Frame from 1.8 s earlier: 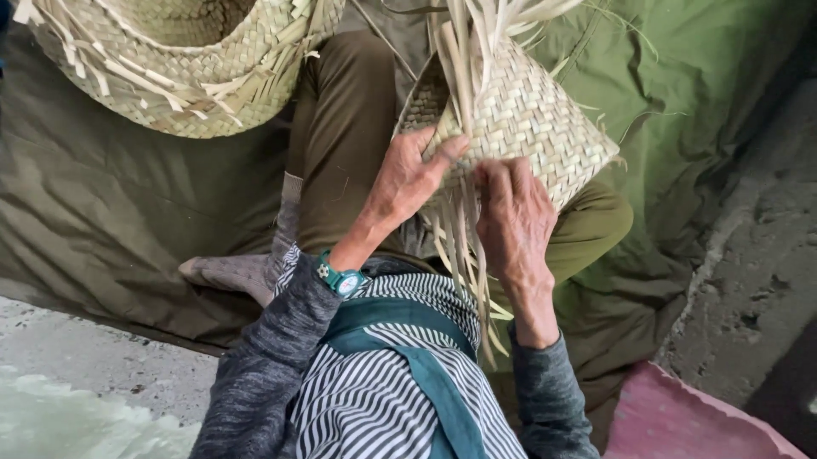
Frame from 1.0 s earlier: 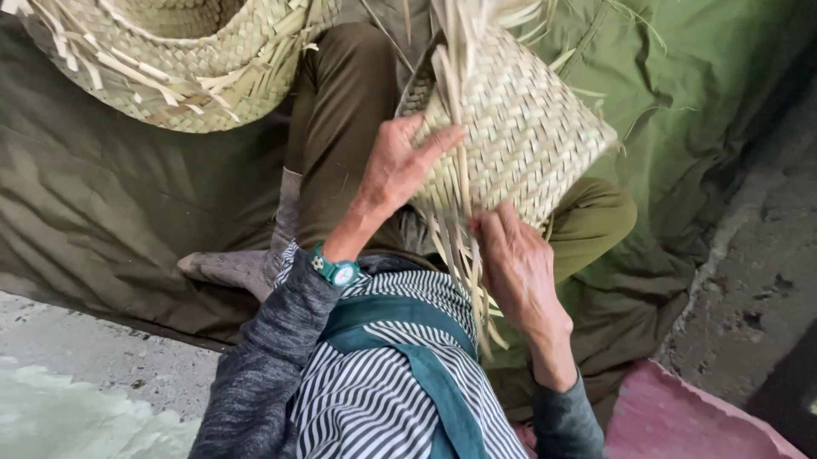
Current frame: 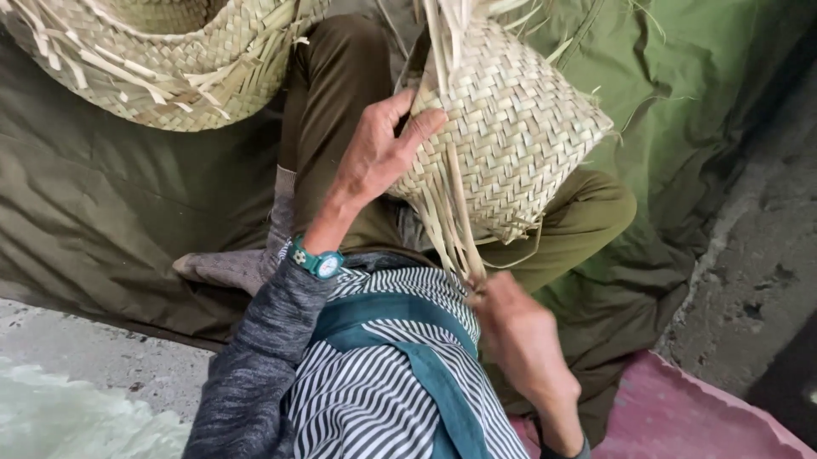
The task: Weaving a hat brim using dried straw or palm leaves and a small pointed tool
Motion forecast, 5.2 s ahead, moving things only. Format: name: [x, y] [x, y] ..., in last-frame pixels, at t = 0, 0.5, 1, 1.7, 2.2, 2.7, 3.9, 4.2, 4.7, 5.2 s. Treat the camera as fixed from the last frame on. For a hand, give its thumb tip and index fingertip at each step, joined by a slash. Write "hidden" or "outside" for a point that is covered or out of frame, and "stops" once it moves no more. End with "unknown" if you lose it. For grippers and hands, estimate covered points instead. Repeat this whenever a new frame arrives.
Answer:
small pointed metal tool with red handle: [471, 177] [473, 155] [471, 166] [471, 174] [460, 161] [459, 162] [475, 169] [479, 169] [479, 172] [481, 175]
left hand: [441, 121]/[450, 94] [454, 132]/[462, 120] [469, 124]/[434, 160] [458, 127]/[471, 151] [460, 94]/[453, 70] [374, 10]/outside [474, 104]/[450, 98] [477, 106]/[443, 103] [460, 91]/[442, 94] [461, 95]/[432, 90]
right hand: [475, 308]/[472, 280] [494, 215]/[479, 166] [490, 224]/[474, 175] [478, 204]/[478, 177] [467, 197]/[465, 169] [466, 195]/[465, 169] [467, 179]/[485, 183] [470, 178]/[490, 190] [467, 172]/[497, 196] [466, 176]/[497, 199]

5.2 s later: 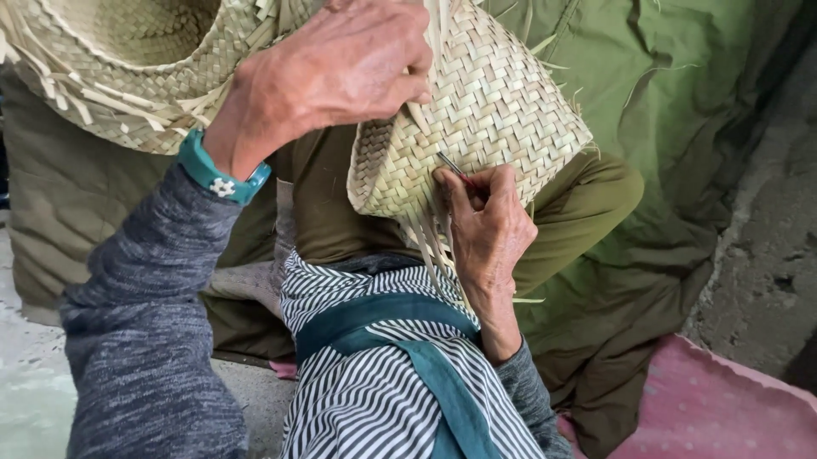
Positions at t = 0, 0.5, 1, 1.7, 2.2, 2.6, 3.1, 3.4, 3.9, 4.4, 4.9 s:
small unfinished woven straw basket with loose strips: [470, 115] [473, 116] [462, 120] [460, 120] [461, 107] [458, 112] [451, 119] [456, 119] [462, 125] stops
small pointed metal tool with red handle: [456, 170] [458, 172] [496, 160] [507, 162] [457, 156] [418, 150] [431, 172] [438, 247] [471, 214] [450, 199] [445, 167]
left hand: [425, 92]/[396, 90] [437, 110]/[429, 88] [423, 114]/[397, 122] [423, 83]/[397, 53] [419, 119]/[416, 152] [418, 125]/[416, 150] [419, 123]/[424, 144] [414, 121]/[406, 148] [424, 116]/[417, 107] [439, 122]/[404, 105] [429, 116]/[414, 123]
right hand: [442, 172]/[474, 192] [438, 172]/[479, 195] [453, 174]/[502, 181] [467, 170]/[510, 172] [450, 165]/[464, 146] [445, 153]/[435, 136] [464, 170]/[453, 167] [462, 244]/[455, 241] [459, 231]/[477, 213] [432, 197]/[454, 203] [432, 179]/[443, 198]

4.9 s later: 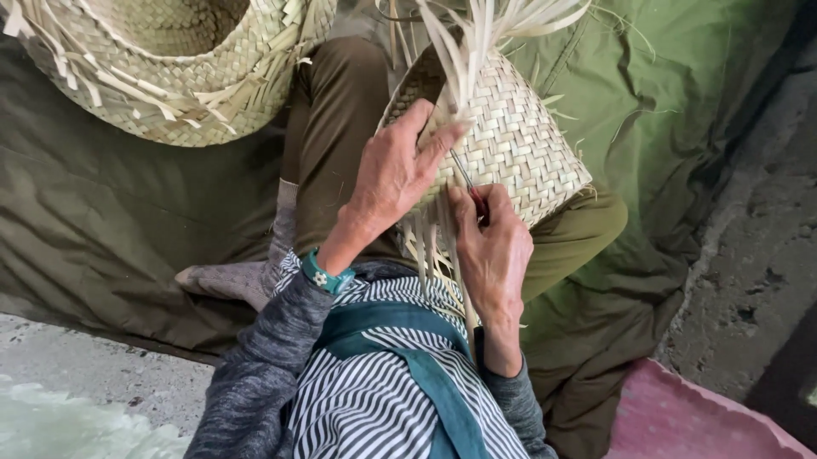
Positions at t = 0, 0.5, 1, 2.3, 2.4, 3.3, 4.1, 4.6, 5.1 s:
small unfinished woven straw basket with loose strips: [485, 140] [479, 148] [481, 147] [483, 145] [483, 146] [484, 148] [491, 149] [496, 147] [502, 145]
small pointed metal tool with red handle: [466, 179] [455, 229] [455, 224] [464, 181] [467, 180] [463, 194] [455, 179] [454, 179] [461, 185]
left hand: [457, 129]/[439, 135] [435, 133]/[429, 136] [466, 158]/[451, 166] [452, 124]/[436, 170] [456, 126]/[441, 169] [459, 150]/[452, 171] [450, 137]/[428, 126] [439, 39]/[439, 47] [456, 30]/[464, 51]
right hand: [454, 189]/[460, 208] [448, 234]/[451, 251] [448, 224]/[453, 246] [478, 231]/[469, 188] [479, 232]/[469, 189] [474, 218]/[472, 202] [465, 206]/[463, 194] [461, 208]/[466, 193] [456, 210]/[472, 200]

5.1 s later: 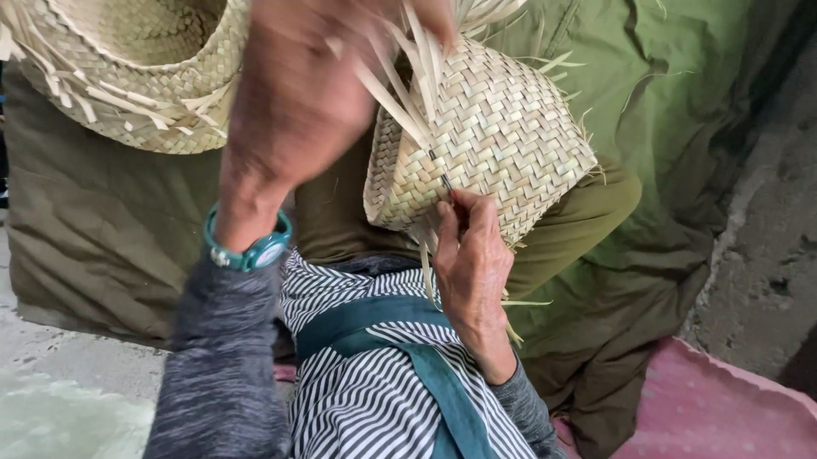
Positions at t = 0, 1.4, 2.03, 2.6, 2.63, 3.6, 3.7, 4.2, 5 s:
small unfinished woven straw basket with loose strips: [475, 140] [486, 138] [483, 142] [487, 136] [486, 137] [465, 157] stops
small pointed metal tool with red handle: [446, 182] [465, 197] [498, 202] [520, 175] [530, 164] [495, 105] [494, 103] [490, 92] [505, 118]
left hand: [397, 27]/[414, 48] [449, 143]/[428, 110] [447, 139]/[421, 139] [432, 175]/[426, 142] [434, 164]/[434, 135] [452, 143]/[453, 145] [449, 142]/[444, 151] [454, 143]/[452, 144] [453, 138]/[453, 144]
right hand: [442, 208]/[457, 197] [441, 200]/[485, 218] [495, 196]/[510, 212] [512, 178]/[521, 171] [519, 172]/[527, 160] [476, 134]/[482, 132] [472, 130]/[481, 131] [471, 123]/[492, 128] [477, 137]/[490, 138]

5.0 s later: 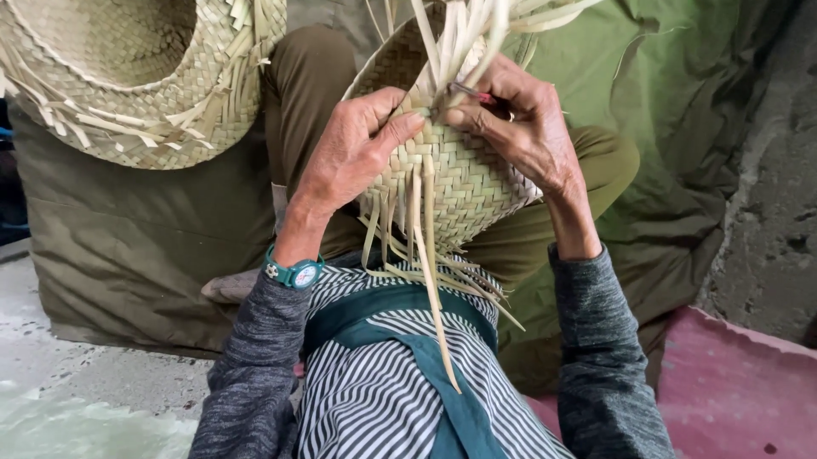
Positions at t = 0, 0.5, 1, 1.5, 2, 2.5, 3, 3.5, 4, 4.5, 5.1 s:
small unfinished woven straw basket with loose strips: [442, 138] [440, 141] [445, 125] [433, 124] [437, 130] [440, 137] [446, 134] [440, 134] [434, 131] [444, 128] [444, 123]
small pointed metal tool with red handle: [474, 93] [441, 98] [420, 159] [414, 169] [408, 190] [424, 298] [431, 241] [439, 182] [415, 202] [413, 213] [409, 230]
left hand: [421, 122]/[424, 129] [420, 127]/[422, 132] [412, 120]/[413, 82] [433, 121]/[393, 166] [428, 134]/[391, 176] [432, 124]/[397, 166] [421, 125]/[413, 119] [433, 122]/[404, 129] [401, 108]/[399, 116] [430, 134]/[422, 131] [402, 94]/[401, 104]
right hand: [446, 118]/[461, 117] [436, 122]/[460, 123] [444, 155]/[444, 132] [446, 153]/[429, 147] [435, 177]/[424, 171] [447, 282]/[430, 284] [459, 212]/[464, 201] [424, 197]/[439, 204] [417, 216]/[426, 232] [412, 216]/[427, 234] [417, 237]/[430, 249]

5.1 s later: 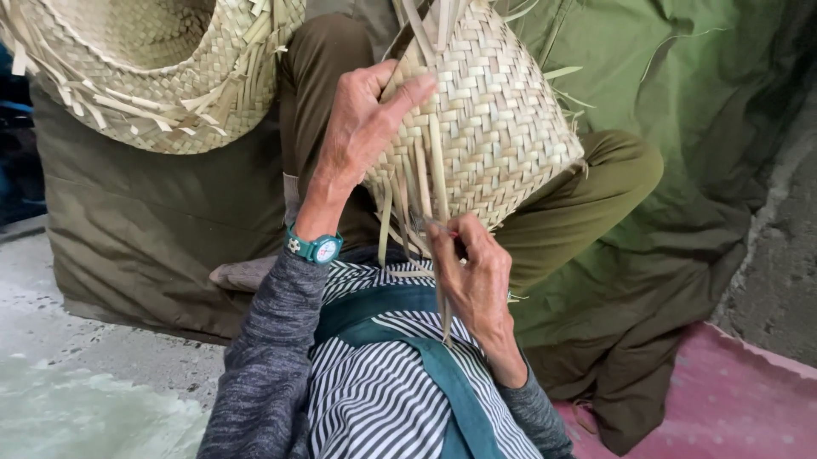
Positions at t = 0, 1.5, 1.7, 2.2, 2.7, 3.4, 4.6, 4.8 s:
small unfinished woven straw basket with loose strips: [470, 117] [438, 35] [451, 36] [465, 38] [472, 31] [474, 22] [490, 18] [477, 27]
small pointed metal tool with red handle: [426, 223] [461, 212] [461, 193] [462, 135] [451, 133] [454, 203] [477, 115] [475, 135]
left hand: [430, 86]/[428, 97] outside outside outside outside outside outside unknown
right hand: [434, 231]/[445, 244] [453, 231]/[462, 236] [465, 245]/[459, 249] [442, 144]/[459, 141] [445, 146]/[460, 135] [452, 213]/[452, 213] [465, 116]/[475, 121] [460, 139]/[470, 145]

